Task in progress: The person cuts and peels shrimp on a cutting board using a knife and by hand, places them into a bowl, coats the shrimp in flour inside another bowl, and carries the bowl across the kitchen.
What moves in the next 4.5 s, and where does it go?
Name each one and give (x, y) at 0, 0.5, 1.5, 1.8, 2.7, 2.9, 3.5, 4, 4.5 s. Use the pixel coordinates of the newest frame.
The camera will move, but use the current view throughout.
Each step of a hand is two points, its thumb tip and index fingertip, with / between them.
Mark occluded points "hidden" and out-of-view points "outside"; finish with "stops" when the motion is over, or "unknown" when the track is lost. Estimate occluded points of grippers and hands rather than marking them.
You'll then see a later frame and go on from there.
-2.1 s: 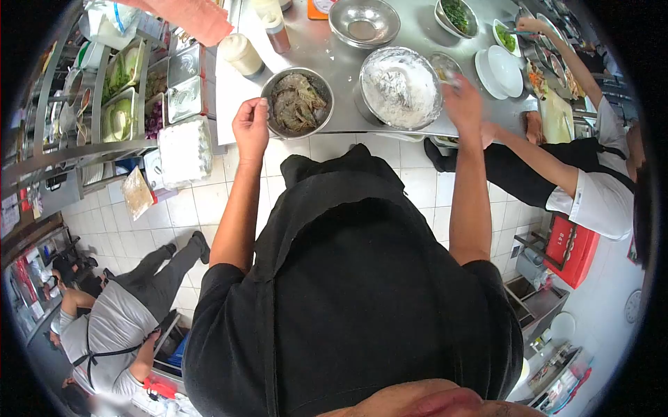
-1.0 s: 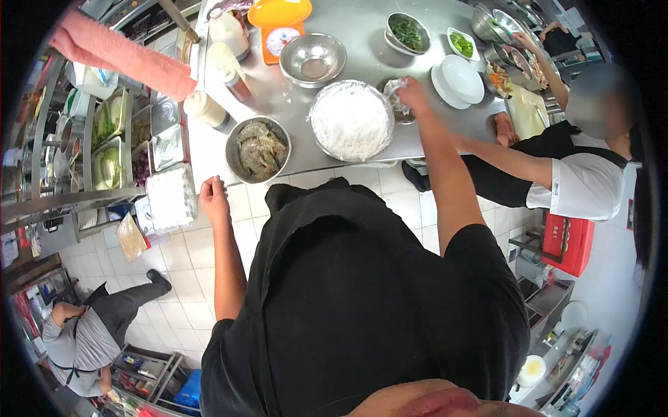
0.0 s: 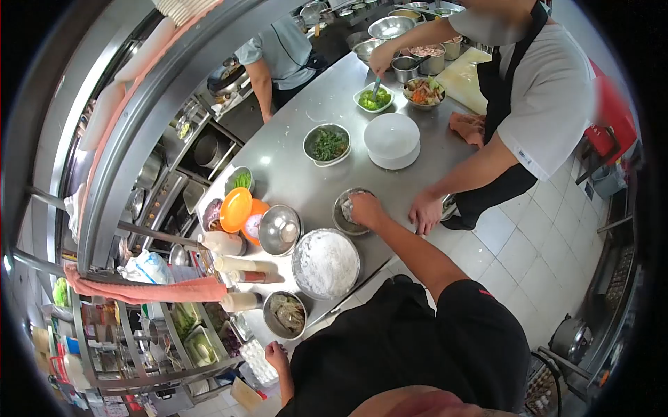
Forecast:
left hand: (273, 341)/(277, 343) (275, 341)/(279, 343) (274, 347)/(280, 348) (278, 349)/(283, 351) (280, 345)/(286, 348) (281, 344)/(285, 345) (280, 352)/(284, 353) (286, 367)/(289, 366) (284, 365)/(288, 364)
right hand: (356, 209)/(353, 200) (354, 205)/(353, 198) (328, 159)/(336, 148) (328, 161)/(336, 150) (330, 173)/(331, 166) (338, 196)/(338, 187) (287, 246)/(287, 233) (270, 299)/(268, 287) (276, 313)/(273, 303)

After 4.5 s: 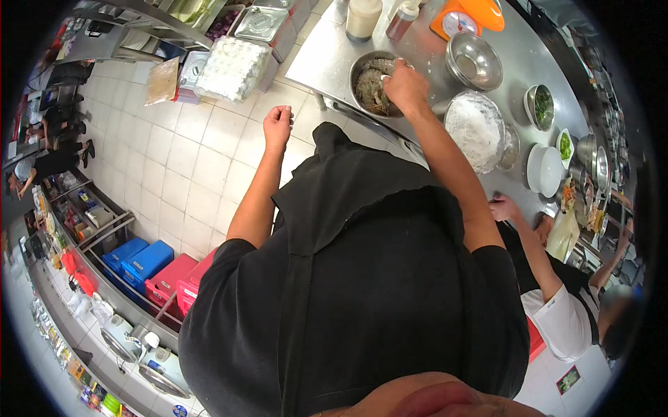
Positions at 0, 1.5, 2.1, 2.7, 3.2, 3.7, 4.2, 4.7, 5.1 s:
handful of shrimp: (382, 85) (478, 100) (461, 131) (453, 130) (457, 132) stops
left hand: (290, 108)/(291, 111) (295, 97)/(297, 100) (316, 78)/(315, 84) (349, 68)/(348, 68) (372, 74)/(371, 73) (461, 102)/(462, 96) (474, 124)/(484, 121) (462, 124)/(474, 121) (463, 124)/(478, 120)
right hand: (391, 77)/(400, 70) (480, 95)/(483, 86) (465, 111)/(463, 105) (453, 132)/(451, 118) (466, 122)/(466, 108) (476, 123)/(478, 125) (461, 143)/(469, 137) (469, 141)/(470, 139) (470, 133)/(472, 129)

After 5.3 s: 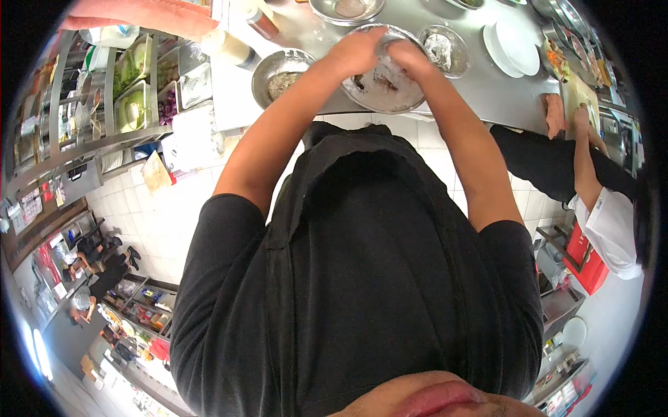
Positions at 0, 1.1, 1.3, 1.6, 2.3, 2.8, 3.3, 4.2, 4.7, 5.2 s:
handful of shrimp: (376, 77) (370, 74) (371, 74) (372, 67) (370, 62) (376, 59) (380, 68) (382, 69) (374, 65) (386, 60)
left hand: (370, 50)/(383, 29) (359, 40)/(358, 22) (359, 40)/(358, 23) (358, 39)/(357, 24) (357, 38)/(355, 24) (352, 38)/(352, 25) (355, 40)/(355, 26) (360, 44)/(361, 30) (356, 44)/(355, 28) (349, 43)/(350, 30)
right hand: (384, 52)/(383, 52) (375, 73)/(362, 60) (374, 72)/(363, 58) (377, 61)/(370, 49) (375, 68)/(372, 51) (386, 60)/(385, 40) (372, 43)/(382, 43) (377, 50)/(386, 53) (379, 68)/(372, 52) (386, 59)/(388, 42)

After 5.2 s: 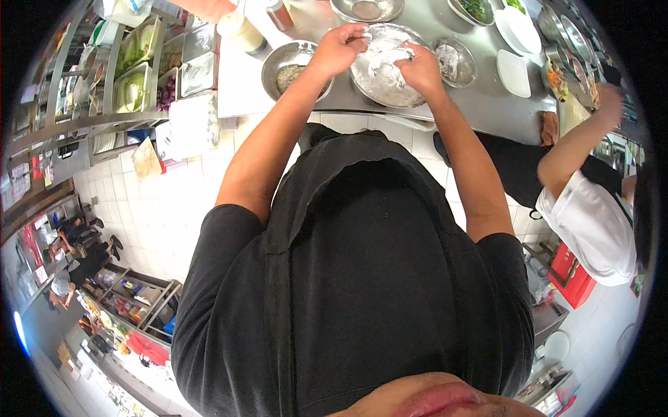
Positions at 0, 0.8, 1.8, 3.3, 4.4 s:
handful of shrimp: (397, 63) (445, 58) hidden hidden hidden
handful of shrimp: hidden hidden (299, 81) (386, 79) (380, 75)
left hand: (365, 42)/(367, 30) (356, 39)/(360, 29) (239, 89)/(239, 81) (248, 87)/(247, 82) (240, 108)/(239, 102)
right hand: (397, 62)/(401, 46) (453, 55)/(455, 44) (288, 77)/(279, 65) (369, 49)/(380, 49) (380, 65)/(368, 55)

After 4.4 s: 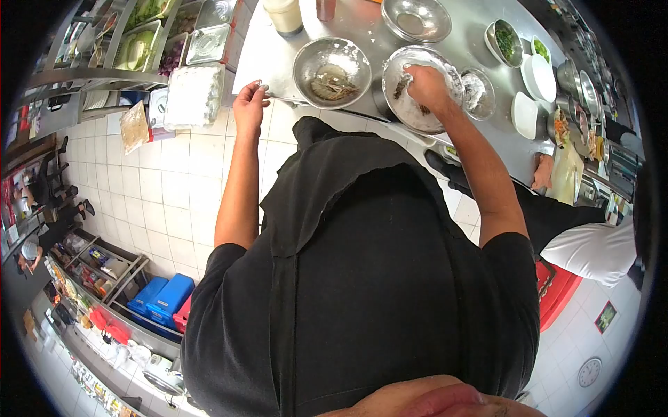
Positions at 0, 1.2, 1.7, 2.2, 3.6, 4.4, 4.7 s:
handful of shrimp: (409, 90) (407, 93) (419, 80) (416, 78) (414, 71) (409, 79) (415, 81)
left hand: (263, 89)/(262, 82) (260, 100)/(259, 95) (262, 96)/(262, 91) (264, 100)/(264, 95) stops
right hand: (416, 82)/(406, 69) (420, 69)/(427, 68) (426, 78)/(435, 62) (421, 83)/(424, 67) (411, 71)/(413, 64) (412, 83)/(416, 66) (418, 86)/(426, 68)

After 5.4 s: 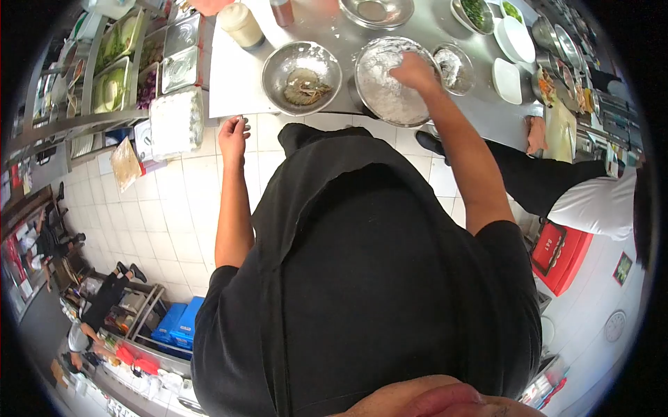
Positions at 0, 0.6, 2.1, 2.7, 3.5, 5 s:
handful of shrimp: (396, 67) (456, 56) (452, 67) stops
handful of shrimp: (305, 89) (305, 89) (299, 94) (353, 53) (390, 92) (387, 89)
left hand: (242, 120)/(242, 118) (243, 123)/(243, 119) (244, 125)/(245, 120) (239, 115)/(241, 108) (251, 108)/(251, 102) (272, 86)/(271, 91)
right hand: (396, 70)/(402, 58) (466, 55)/(477, 43) (298, 88)/(284, 78) (357, 48)/(360, 21) (374, 63)/(378, 57) (389, 80)/(385, 64)

